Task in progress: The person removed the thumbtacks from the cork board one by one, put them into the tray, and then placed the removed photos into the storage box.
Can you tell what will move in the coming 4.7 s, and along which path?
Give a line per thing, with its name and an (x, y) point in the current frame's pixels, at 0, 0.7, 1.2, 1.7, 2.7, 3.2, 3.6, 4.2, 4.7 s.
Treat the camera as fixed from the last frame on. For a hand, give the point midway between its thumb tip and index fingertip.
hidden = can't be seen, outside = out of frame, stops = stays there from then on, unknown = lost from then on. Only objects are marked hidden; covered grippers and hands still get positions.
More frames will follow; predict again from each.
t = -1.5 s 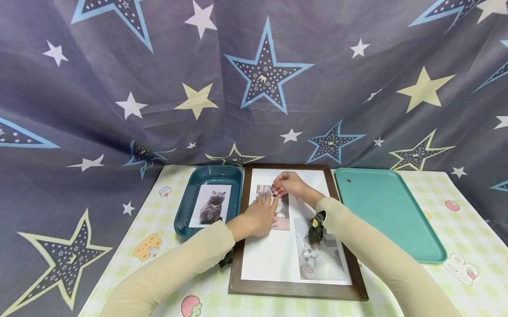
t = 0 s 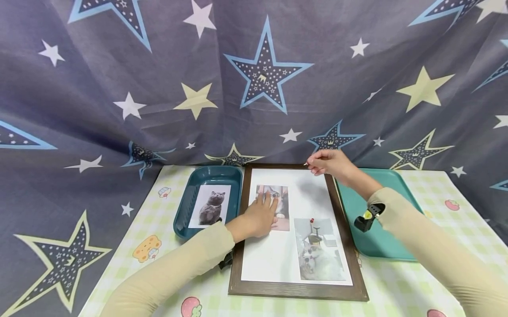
black thumbtack: (306, 165) (341, 165) (353, 168) (358, 176) (356, 184) stops
right hand: (301, 162) (334, 162) (345, 167) (349, 172) (349, 181) stops

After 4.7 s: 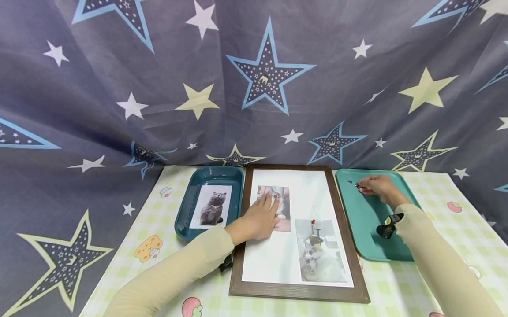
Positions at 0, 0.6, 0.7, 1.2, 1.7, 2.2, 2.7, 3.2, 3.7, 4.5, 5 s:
right hand: (350, 183) (350, 183) (350, 183) (350, 182) (350, 183) (350, 183) (350, 183) (350, 183) (349, 183) (338, 169) (304, 169)

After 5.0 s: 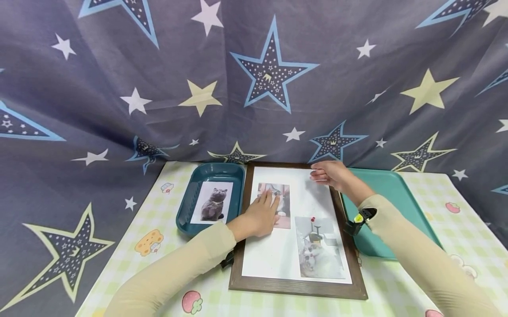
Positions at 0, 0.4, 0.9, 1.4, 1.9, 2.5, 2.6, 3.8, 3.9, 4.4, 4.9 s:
right hand: (304, 167) (290, 173) (287, 175) (286, 175) (286, 178) (284, 186) (283, 187) (279, 192) stops

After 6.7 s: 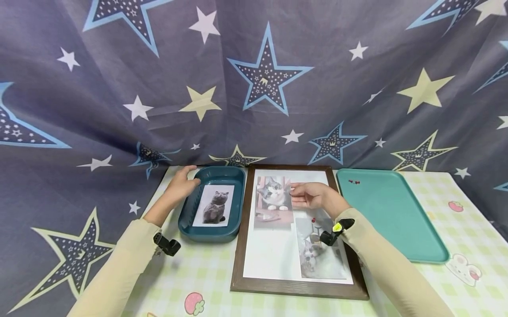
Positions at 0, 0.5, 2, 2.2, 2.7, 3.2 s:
pink photo of a grey-and-white kitten: (274, 200) (272, 195) (241, 188) (238, 190) stops
left hand: (192, 172) (188, 178) stops
right hand: (282, 189) (279, 185) (251, 173) (247, 173) (242, 176) (242, 177)

